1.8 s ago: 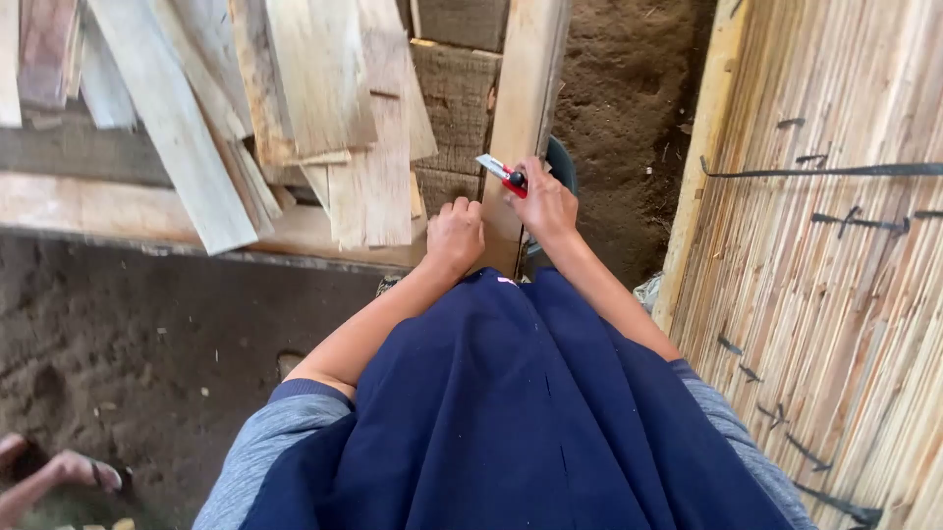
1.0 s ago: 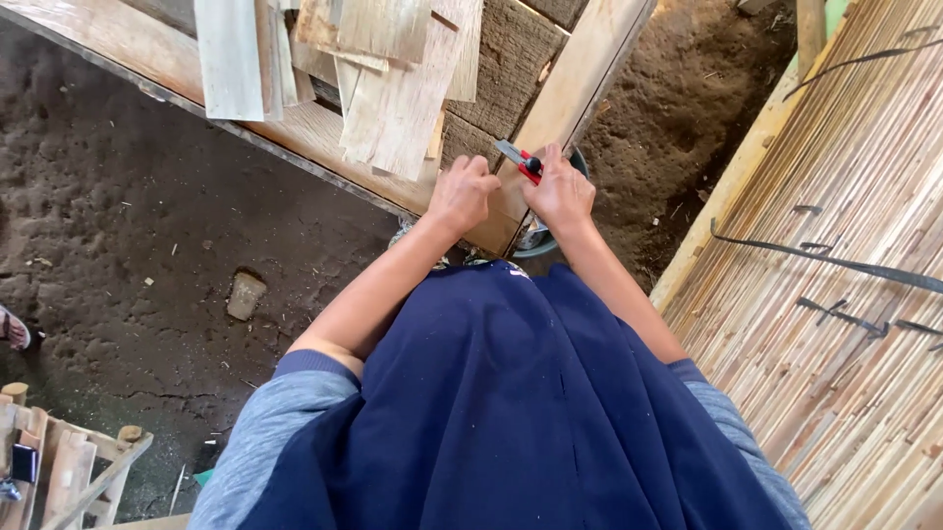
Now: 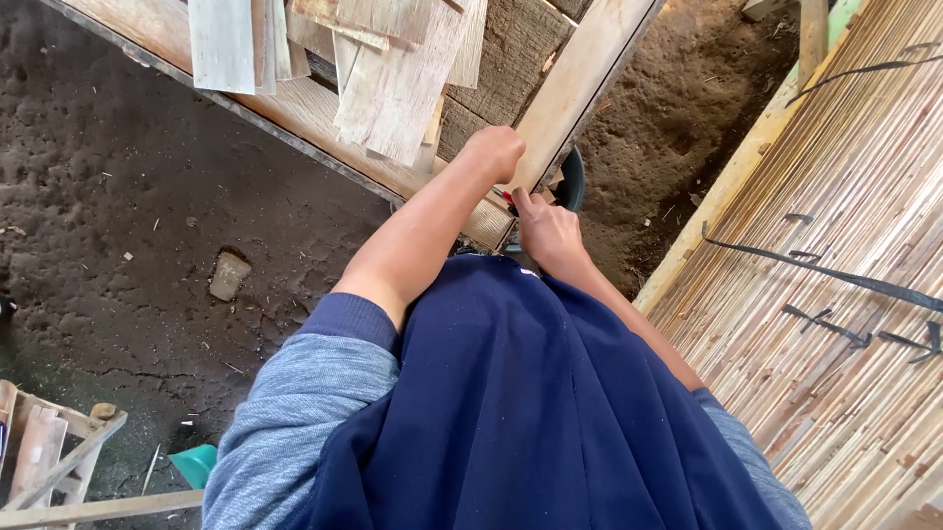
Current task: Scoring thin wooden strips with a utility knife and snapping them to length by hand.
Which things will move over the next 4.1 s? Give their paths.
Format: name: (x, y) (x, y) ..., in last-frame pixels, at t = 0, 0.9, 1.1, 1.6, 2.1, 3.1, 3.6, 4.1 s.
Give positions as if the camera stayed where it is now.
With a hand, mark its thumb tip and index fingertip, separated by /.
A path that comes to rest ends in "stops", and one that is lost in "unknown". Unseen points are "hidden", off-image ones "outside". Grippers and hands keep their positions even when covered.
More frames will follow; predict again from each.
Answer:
red utility knife: (508, 199) (506, 195) (510, 198) (560, 231) (567, 240) (556, 196) (544, 148) (496, 87)
long pale wooden strip: (581, 74) (581, 70) (581, 71) (575, 83) (569, 89) (445, 8) (323, 64) (224, 1)
left hand: (503, 167)/(504, 162) (504, 164)/(504, 164) (504, 164)/(502, 166) (501, 162)/(498, 166) (501, 160)/(496, 165) (515, 127)/(501, 129) (470, 135)/(503, 68) (382, 42)/outside
right hand: (528, 218)/(518, 197) (526, 214)/(513, 194) (531, 214)/(523, 203) (541, 223)/(534, 212) (552, 232)/(551, 224) (545, 162)/(558, 156) (525, 126)/(548, 114) (489, 52)/(502, 57)

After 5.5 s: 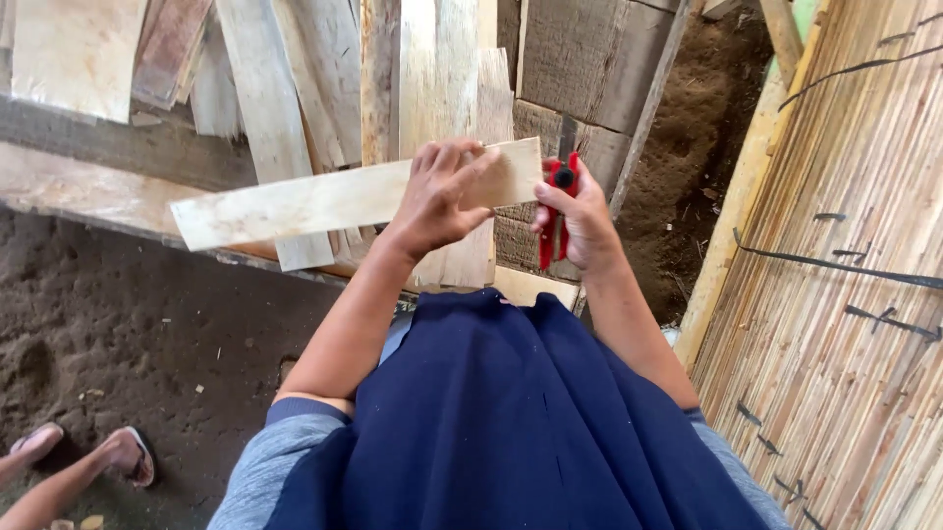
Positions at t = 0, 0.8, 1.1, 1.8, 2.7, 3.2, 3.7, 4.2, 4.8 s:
red utility knife: (558, 199) (518, 194) (491, 186) (466, 170) (459, 164) (454, 173) (462, 196) (467, 185) (463, 162)
long pale wooden strip: (358, 196) (281, 170) (275, 166) stops
left hand: (492, 217)/(497, 159) (449, 200)/(457, 150) (444, 194)/(444, 149) (437, 185)/(450, 142) (440, 189)/(450, 143) (440, 183)/(449, 144) (446, 186)/(451, 142) stops
right hand: (532, 188)/(544, 163) (491, 177)/(508, 163) (474, 182)/(497, 168) (454, 180)/(475, 159) (447, 177)/(466, 172) (441, 185)/(460, 182) (451, 211)/(468, 206) (456, 194)/(472, 188) (451, 174)/(469, 169)

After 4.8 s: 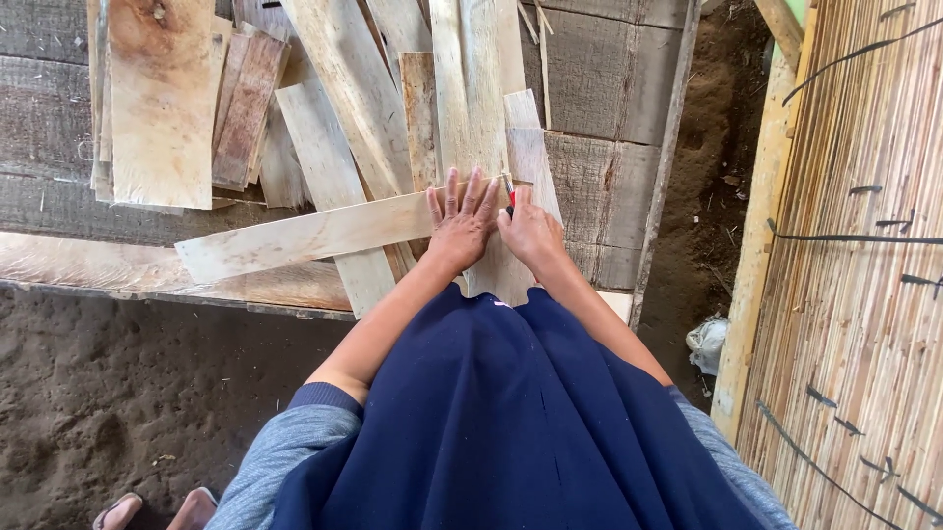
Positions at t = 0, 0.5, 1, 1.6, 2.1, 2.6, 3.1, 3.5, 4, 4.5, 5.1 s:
red utility knife: (511, 200) (512, 197) (510, 200) (514, 217) (519, 246) (511, 202) (511, 198) (511, 201) (515, 227) (520, 216) (509, 199)
right hand: (502, 213)/(516, 205) (503, 211)/(517, 203) (502, 212)/(516, 205) (504, 228)/(518, 220) (511, 261)/(524, 255) (503, 215)/(517, 208) (502, 213)/(516, 204) (503, 213)/(515, 206) (509, 242)/(522, 236) (511, 228)/(524, 222) (500, 214)/(514, 207)

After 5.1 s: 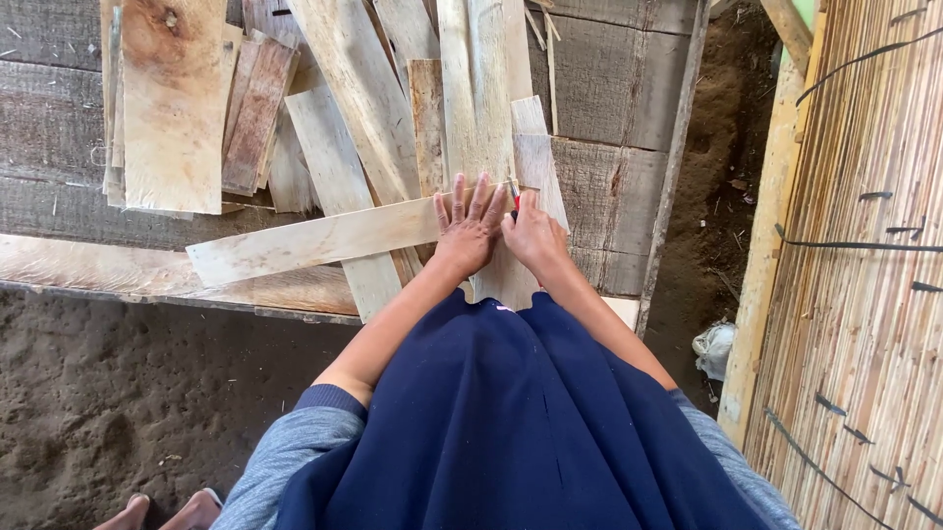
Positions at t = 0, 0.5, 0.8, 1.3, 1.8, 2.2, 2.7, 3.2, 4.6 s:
red utility knife: (516, 203) (516, 205) (518, 206) (521, 225) (521, 226) (523, 254) (519, 206) (517, 203) (525, 255)
right hand: (507, 218)/(521, 211) (509, 218)/(522, 211) (509, 217)/(523, 211) (513, 238)/(527, 231) (511, 240)/(526, 235) (515, 268)/(531, 261) (509, 221)/(525, 210) (508, 217)/(523, 212) (516, 269)/(529, 264)

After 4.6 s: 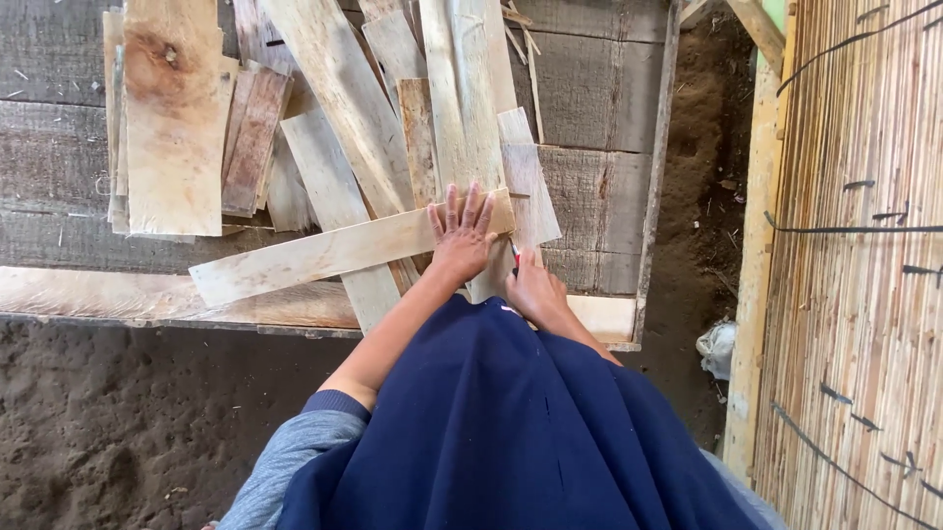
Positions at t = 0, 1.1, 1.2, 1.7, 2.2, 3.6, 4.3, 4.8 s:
red utility knife: (517, 259) (569, 267) stops
long pale wooden strip: (355, 247) (376, 271) (387, 263) (350, 288) (356, 258) (625, 171) (644, 152) (647, 155)
left hand: (496, 236)/(493, 198) (527, 217)/(522, 193) (524, 218)/(511, 202) (518, 229)/(496, 229) (525, 236)/(522, 223) (595, 257)/(588, 230) (584, 253)/(590, 219) (604, 254)/(589, 216)
right hand: (510, 273)/(523, 268) (548, 189)/(532, 202) (551, 186)/(531, 191) (526, 203)/(546, 222) (623, 222)/(602, 242) (584, 300)/(624, 265) (593, 287)/(624, 253) (604, 305)/(614, 261)

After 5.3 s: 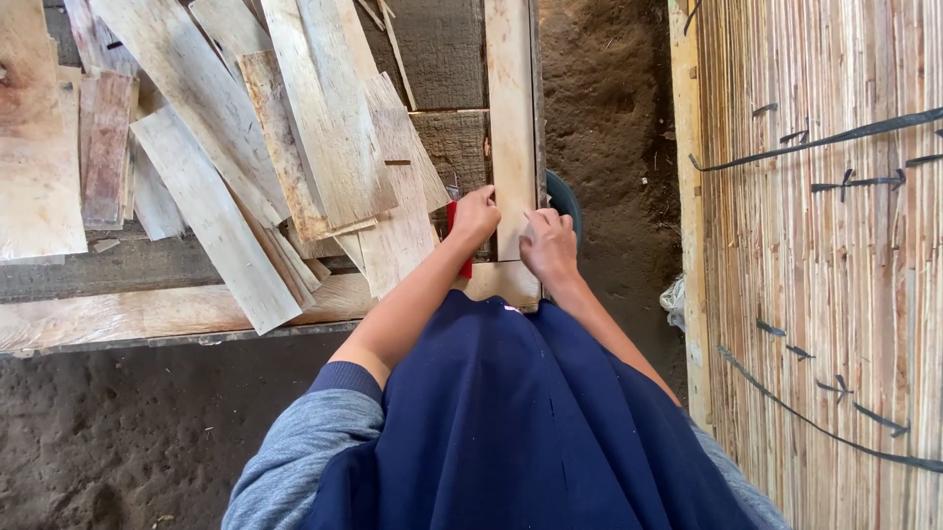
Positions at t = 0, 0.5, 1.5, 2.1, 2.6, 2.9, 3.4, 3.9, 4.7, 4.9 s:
red utility knife: (454, 224) (454, 224) (454, 224) (454, 224) (466, 204) (476, 188) (215, 240) (37, 284) (12, 200) (70, 190)
wide wooden sheet with dark knot: (32, 121) (32, 121) (32, 121) (32, 121) (32, 121) (32, 121) (32, 121) (32, 121) outside (2, 84)
left hand: (491, 203)/(495, 186) (505, 209)/(500, 189) (491, 209)/(486, 174) (488, 209)/(491, 188) (470, 220)/(478, 206) (454, 231)/(466, 220) (262, 261)/(269, 251) (105, 292)/(105, 271) outside (46, 209)/(37, 187)
right hand: (523, 241)/(526, 216) (523, 236)/(524, 214) (538, 239)/(532, 220) (518, 251)/(513, 213) (459, 244)/(464, 221) (479, 208)/(489, 191) (243, 245)/(255, 216) (90, 285)/(89, 270) (42, 207)/(73, 203) (117, 200)/(130, 195)

